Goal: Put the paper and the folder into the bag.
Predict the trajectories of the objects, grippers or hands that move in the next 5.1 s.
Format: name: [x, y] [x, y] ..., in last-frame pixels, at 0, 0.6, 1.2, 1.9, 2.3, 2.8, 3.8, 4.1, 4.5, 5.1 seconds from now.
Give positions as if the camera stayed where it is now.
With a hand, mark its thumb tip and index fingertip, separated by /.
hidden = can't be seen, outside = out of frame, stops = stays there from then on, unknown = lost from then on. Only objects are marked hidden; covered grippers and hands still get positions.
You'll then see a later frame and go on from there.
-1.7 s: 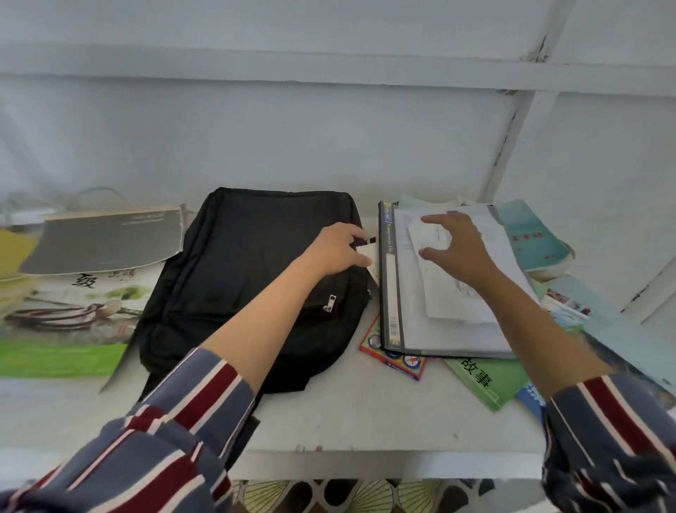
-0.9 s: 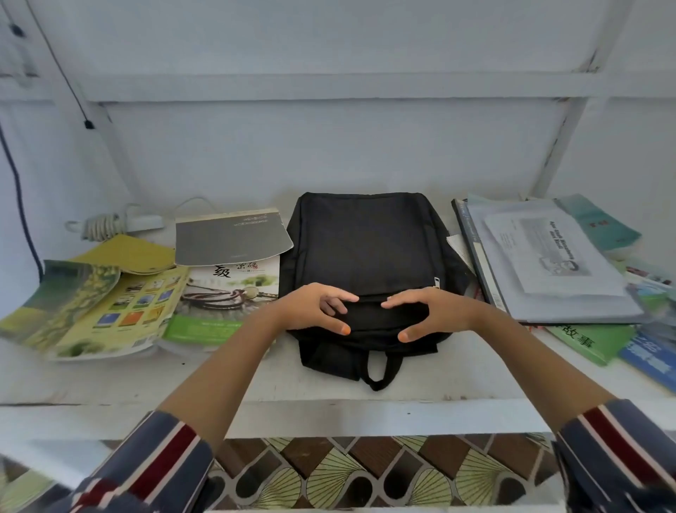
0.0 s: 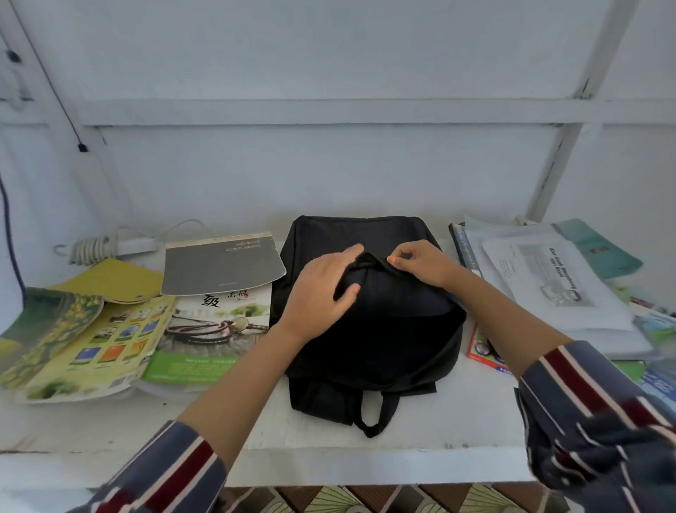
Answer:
left hand: [357, 281]/[359, 243] [357, 314]/[369, 254] [358, 294]/[362, 241] [338, 289]/[375, 257] [348, 268]/[372, 214] [350, 272]/[375, 238] [355, 313]/[370, 277] [356, 314]/[370, 290] [356, 311]/[363, 296] [360, 299]/[376, 263]
right hand: [387, 259]/[390, 270] [380, 271]/[375, 255] [395, 297]/[378, 273] [393, 267]/[379, 245] [398, 290]/[375, 251] [398, 272]/[376, 240] [402, 287]/[385, 245] [403, 290]/[393, 248] [408, 295]/[400, 251] [404, 298]/[397, 249]

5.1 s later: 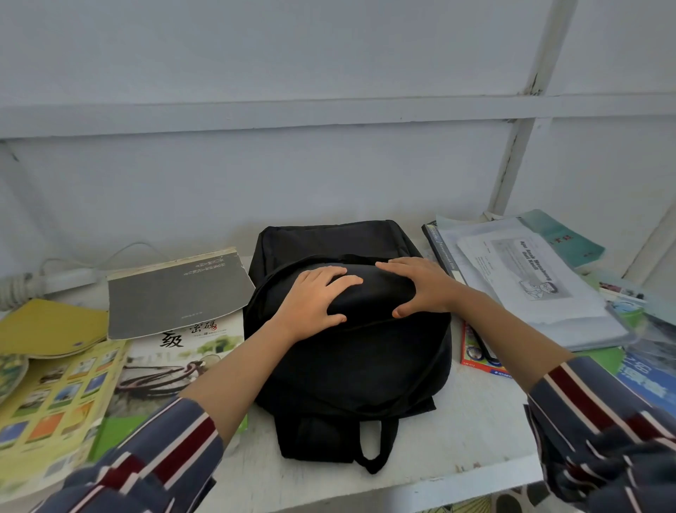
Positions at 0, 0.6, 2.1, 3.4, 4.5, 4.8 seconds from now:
black backpack: [346, 326] [345, 328] [326, 310] stops
clear folder with printed papers: [525, 282] [525, 282] [530, 288] [538, 290] [549, 274] [527, 293]
left hand: [344, 317]/[356, 276] [402, 276]/[403, 246] [467, 269]/[464, 248] [480, 264]/[482, 236] [478, 248]/[474, 217] [449, 263]/[442, 231]
right hand: [390, 310]/[376, 258] [431, 275]/[431, 229] [554, 270]/[553, 256] [563, 276]/[554, 258] [588, 246]/[578, 219] [555, 267]/[542, 237]

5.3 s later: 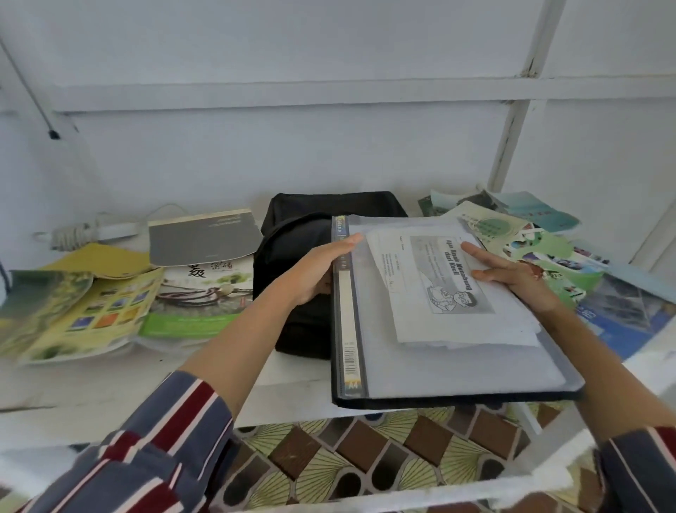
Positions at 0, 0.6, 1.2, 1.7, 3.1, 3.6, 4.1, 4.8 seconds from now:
black backpack: [306, 254] [306, 254] [326, 251] [330, 248] [333, 250] [335, 245] [337, 243] [338, 236]
clear folder with printed papers: [438, 301] [448, 355] [443, 355] [425, 358] [409, 366] [351, 321] [344, 326] [345, 303]
left hand: [362, 244]/[369, 245] [302, 287]/[317, 280] [311, 276]/[325, 260] [309, 268]/[316, 272] [299, 249]/[320, 242] [299, 241]/[321, 233] [293, 233]/[320, 229] [293, 231]/[320, 228]
right hand: [471, 274]/[458, 242] [470, 320]/[456, 286] [467, 310]/[449, 278] [453, 312]/[436, 281] [440, 323]/[423, 291] [389, 296]/[384, 279] [376, 298]/[368, 283] [370, 292]/[384, 262]

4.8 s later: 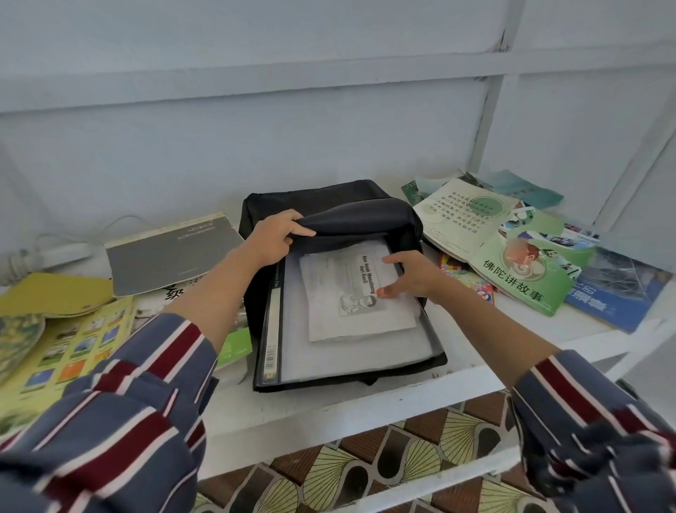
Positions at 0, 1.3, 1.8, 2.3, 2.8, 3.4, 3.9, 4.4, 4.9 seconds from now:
black backpack: [331, 235] [328, 238] [330, 248] [330, 248] [331, 254] [333, 259] stops
clear folder with printed papers: [349, 307] [344, 300] [334, 289] [334, 285] [332, 281] [328, 279] [326, 274] [329, 275] [324, 278]
left hand: [282, 235]/[311, 228] [281, 238]/[320, 218] [281, 238]/[322, 221] [282, 241]/[319, 223] [283, 243]/[318, 223] [281, 242]/[322, 224] stops
right hand: [375, 292]/[383, 257] [361, 318]/[346, 274] [360, 335]/[337, 303] [360, 323]/[338, 298] [360, 318]/[341, 291] [355, 311]/[336, 286] [355, 298]/[338, 275] [357, 294]/[344, 270] [353, 289]/[343, 269]

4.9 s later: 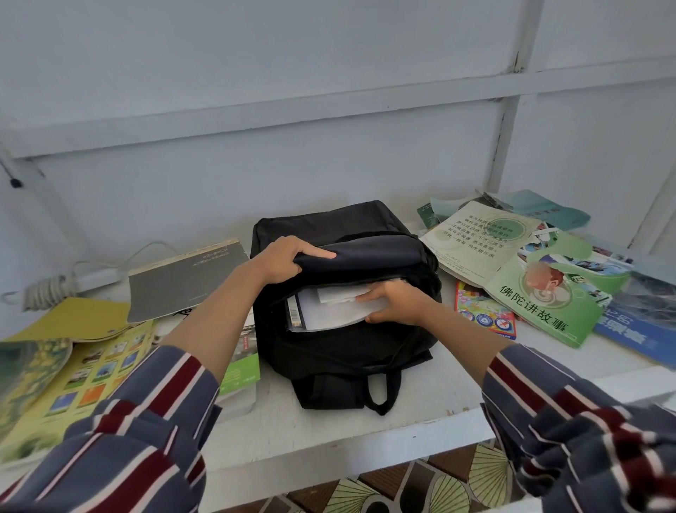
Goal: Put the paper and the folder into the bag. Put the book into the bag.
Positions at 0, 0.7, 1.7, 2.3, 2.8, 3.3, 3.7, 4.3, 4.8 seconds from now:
green illustrated book: [525, 268] [525, 268] [525, 268] [524, 268] [518, 269] [547, 231] [536, 204] [427, 271] [425, 319]
left hand: [293, 267]/[333, 253] [324, 275]/[333, 260] [478, 271]/[482, 252] [482, 273]/[469, 250] [487, 281]/[474, 265] [490, 236]/[489, 216] [473, 194]/[467, 172] [366, 244]/[377, 225] [341, 296]/[354, 286]
right hand: [365, 316]/[355, 294] [389, 274]/[379, 257] [540, 264]/[535, 245] [555, 236]/[541, 215] [547, 230]/[532, 210] [581, 175]/[574, 152] [587, 153]/[591, 143] [480, 248]/[472, 229] [474, 307]/[459, 283]

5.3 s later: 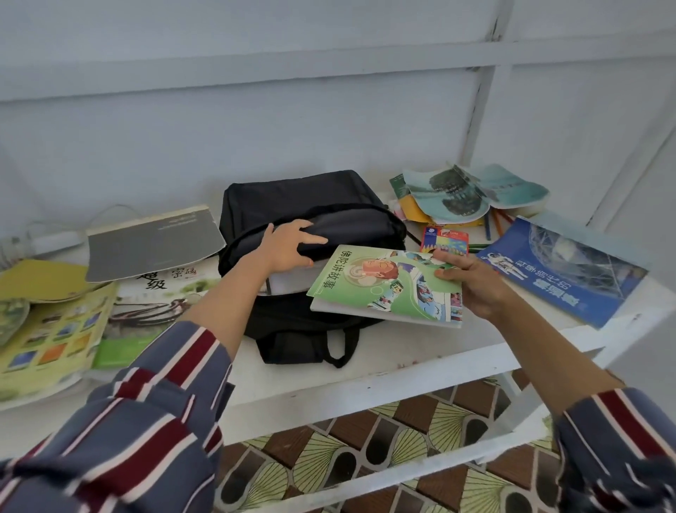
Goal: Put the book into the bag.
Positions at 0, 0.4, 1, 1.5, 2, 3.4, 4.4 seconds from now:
green illustrated book: [389, 283] [377, 263] [342, 247] [328, 243] [324, 238] hidden hidden
left hand: [312, 260]/[325, 238] [310, 238]/[320, 213] [308, 222]/[314, 196] [308, 218]/[315, 197] [308, 219]/[314, 198] [372, 212]/[364, 227] [541, 228]/[523, 209]
right hand: [434, 274]/[426, 255] [422, 261]/[427, 243] [363, 262]/[379, 231] [340, 269]/[332, 249] [334, 254]/[326, 249] [428, 254]/[421, 244] [625, 273]/[627, 265]

